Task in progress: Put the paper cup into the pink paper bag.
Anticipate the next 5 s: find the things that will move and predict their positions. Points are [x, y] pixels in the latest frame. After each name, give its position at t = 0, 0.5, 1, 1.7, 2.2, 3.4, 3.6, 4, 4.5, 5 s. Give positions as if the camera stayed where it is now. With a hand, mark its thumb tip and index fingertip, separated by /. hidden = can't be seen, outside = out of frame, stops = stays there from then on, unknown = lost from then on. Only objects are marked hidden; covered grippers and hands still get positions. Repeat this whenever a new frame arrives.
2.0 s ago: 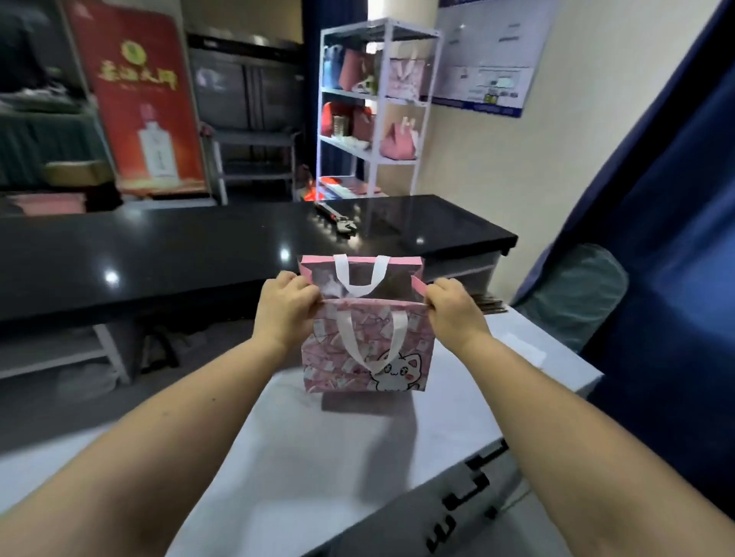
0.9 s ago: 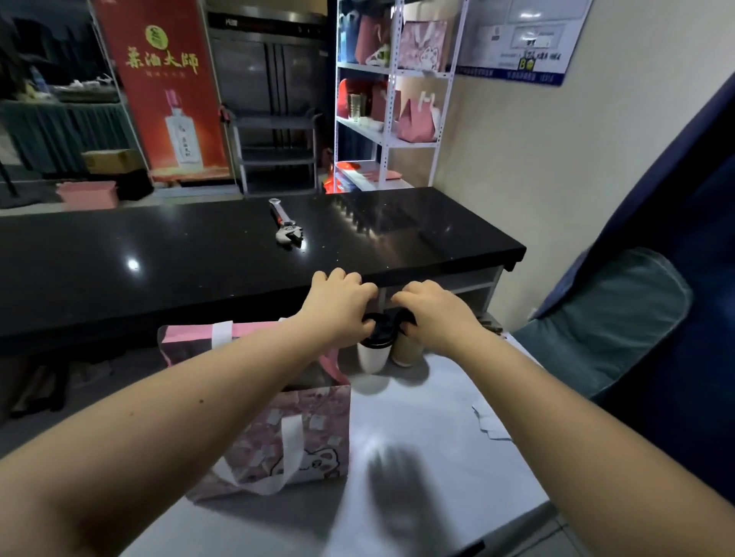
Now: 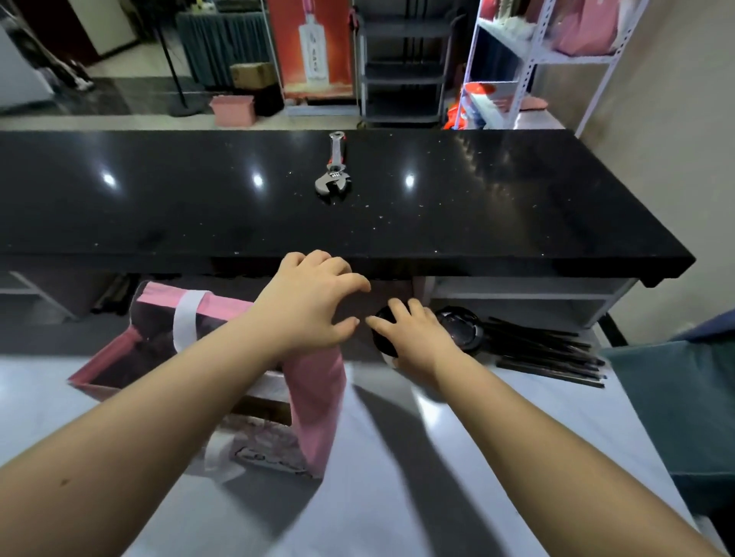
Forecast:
pink paper bag with white handles: [224, 385] [224, 385] [224, 385] [208, 391] [198, 402] [207, 397] [208, 393] [208, 396] [222, 387] [222, 387]
white paper cup with black lid: [394, 336] [382, 319] [228, 276] [237, 415] [217, 386] hidden hidden hidden hidden hidden
left hand: [360, 320]/[367, 286] [315, 309]/[330, 269] [158, 348]/[174, 335] [126, 454]/[165, 303] [100, 476]/[145, 315] [118, 453]/[159, 310] [120, 455]/[163, 312] [148, 369]/[164, 291] [285, 348]/[304, 317] [433, 377]/[436, 345]
right hand: [390, 347]/[370, 311] [381, 336]/[367, 267] [218, 312]/[186, 212] [210, 434]/[209, 362] [180, 416]/[188, 330] [187, 405]/[197, 360] [179, 408]/[186, 360] [184, 383]/[188, 353] [339, 367]/[328, 345] [467, 389]/[465, 357]

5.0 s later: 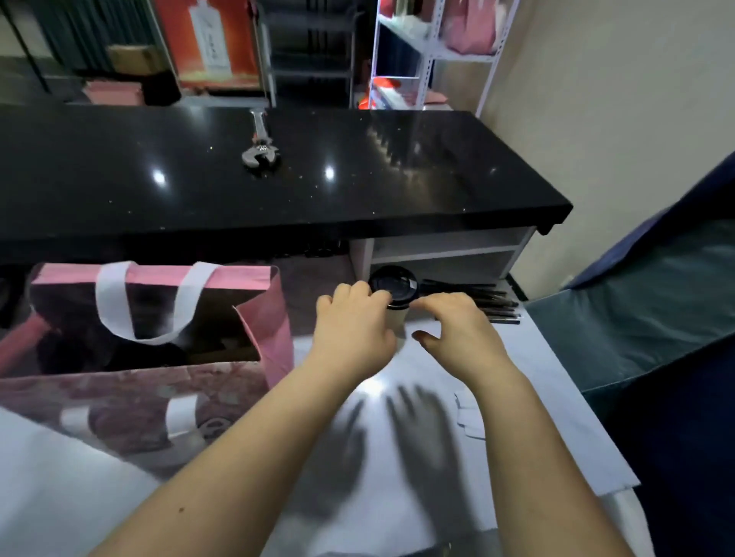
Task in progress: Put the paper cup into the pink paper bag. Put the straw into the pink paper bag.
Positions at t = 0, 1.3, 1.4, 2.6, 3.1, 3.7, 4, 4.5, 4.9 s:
pink paper bag with white handles: [155, 368] [155, 368] [155, 368] [204, 346] [221, 353] [223, 362] [230, 363] stops
brown paper cup with black lid: [393, 299] [326, 213] [279, 197] hidden hidden hidden hidden hidden hidden
left hand: [386, 322]/[385, 294] [211, 307]/[209, 273] [167, 324]/[161, 296] [127, 406]/[159, 249] [117, 417]/[144, 260] [136, 345]/[150, 258] [143, 319]/[151, 291] [442, 525]/[443, 464] outside
right hand: [417, 330]/[411, 303] [314, 226]/[299, 154] [276, 213]/[257, 134] [218, 366]/[199, 297] [152, 383]/[188, 318] [179, 361]/[182, 311] [185, 328]/[169, 310] [485, 550]/[485, 504] outside

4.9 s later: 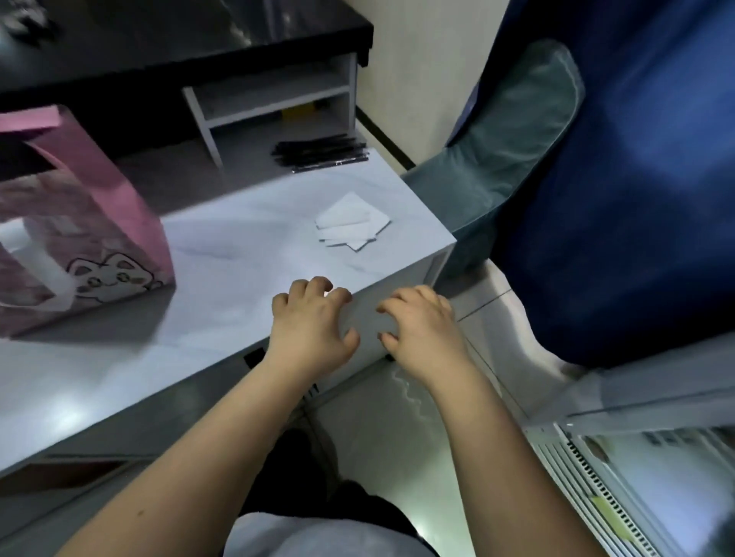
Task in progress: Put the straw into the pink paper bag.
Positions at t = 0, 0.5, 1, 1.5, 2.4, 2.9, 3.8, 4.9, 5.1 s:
pink paper bag with white handles: [69, 230] [69, 230] [69, 230] [69, 230] [69, 230] [69, 230] [69, 230] [53, 233] [51, 230]
black wrapped straw: hidden hidden hidden hidden [303, 138] [305, 133] [223, 71] outside outside
left hand: [356, 324]/[348, 291] [331, 246]/[327, 220] [321, 198]/[313, 182] [297, 151]/[287, 139] [287, 150]/[280, 133] [299, 164]/[294, 149] [181, 117]/[161, 57] outside outside
right hand: [379, 329]/[377, 301] [358, 245]/[355, 227] [350, 189]/[345, 181] [331, 145]/[321, 142] [330, 141]/[323, 138] [320, 136]/[322, 137] [242, 81]/[263, 95] outside outside

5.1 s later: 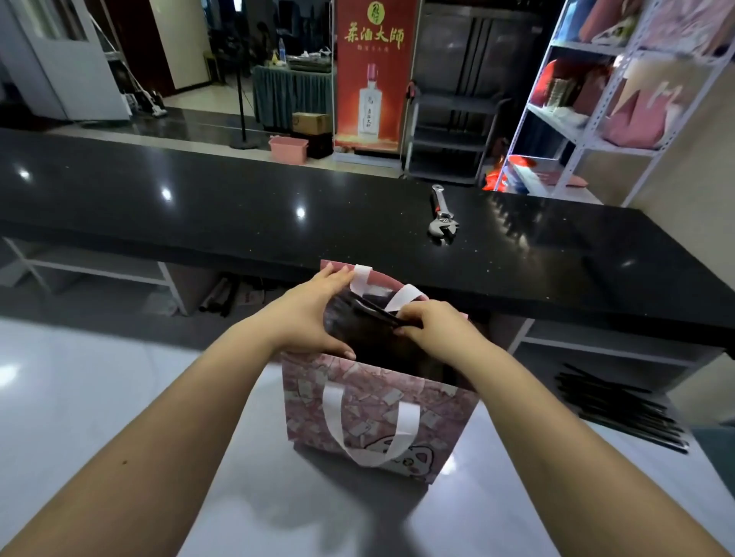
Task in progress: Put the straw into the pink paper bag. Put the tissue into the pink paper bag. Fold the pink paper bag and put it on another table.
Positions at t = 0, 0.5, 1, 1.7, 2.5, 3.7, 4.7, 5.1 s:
white tissues: [664, 551] [664, 551] [664, 551] [664, 551] [664, 544] [372, 331] hidden hidden
left hand: [354, 356]/[355, 267] [377, 313]/[392, 280] [597, 368]/[617, 328] [677, 517]/[684, 484] [626, 480]/[627, 445] [329, 345]/[352, 308] [341, 336]/[344, 284] [306, 389]/[300, 353]
right hand: [396, 331]/[391, 323] [422, 354]/[415, 332] [670, 403]/[662, 374] outside [679, 525]/[673, 510] [401, 335]/[388, 311] [432, 337]/[427, 318] [451, 423]/[454, 383]

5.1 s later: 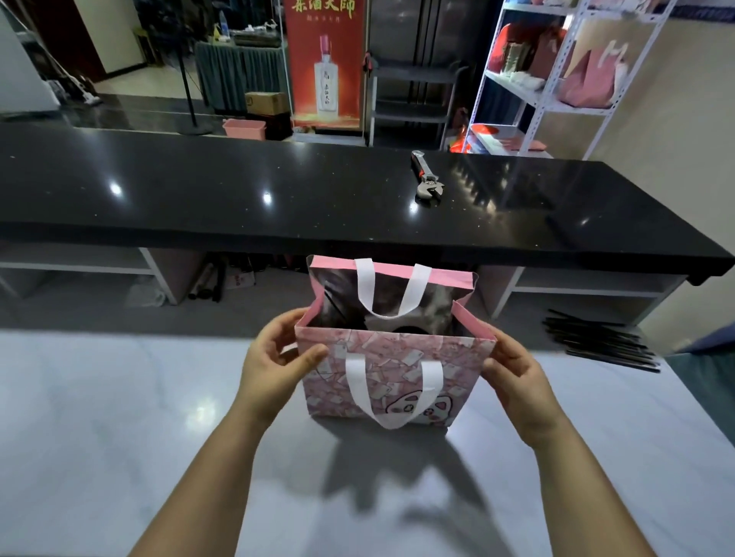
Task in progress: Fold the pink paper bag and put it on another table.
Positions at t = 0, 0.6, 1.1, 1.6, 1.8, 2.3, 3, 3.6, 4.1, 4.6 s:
pink paper bag with white handles: [390, 350] [380, 383] [378, 385] [378, 391] [377, 391] [381, 394] [380, 392] [377, 383] [379, 386] [381, 388]
left hand: [329, 348]/[316, 316] [317, 351]/[321, 345] [309, 339]/[301, 331] [306, 342]/[306, 323] [299, 342]/[307, 328] [301, 344]/[309, 330] [301, 342]/[309, 317] [297, 344]/[308, 328] [320, 348]/[309, 336] [314, 337]/[318, 331]
right hand: [473, 358]/[466, 326] [457, 352]/[454, 351] [450, 343]/[452, 339] [423, 348]/[390, 311] [400, 345]/[399, 322] [418, 294]/[444, 290] [458, 376]/[454, 361] [450, 332]/[458, 327] [447, 353]/[452, 336] [458, 334]/[447, 330]

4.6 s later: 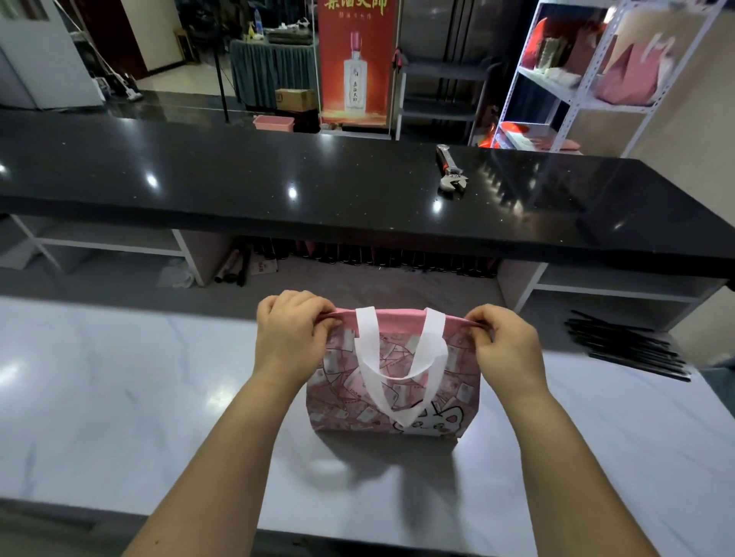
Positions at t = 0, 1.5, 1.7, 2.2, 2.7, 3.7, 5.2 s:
pink paper bag with white handles: [394, 373] [396, 354] [392, 338] [382, 339] [374, 334] [401, 328] [440, 335]
left hand: [331, 320]/[335, 314] [324, 289]/[331, 268] [348, 326]/[336, 302] [373, 411]/[356, 369] [353, 411]/[343, 399] [451, 436]/[451, 415] [372, 375]/[373, 364]
right hand: [474, 325]/[462, 320] [474, 306]/[466, 309] [438, 327]/[441, 334] [415, 402]/[427, 358] [407, 403]/[425, 391] [483, 381]/[475, 390] [504, 389]/[498, 374]

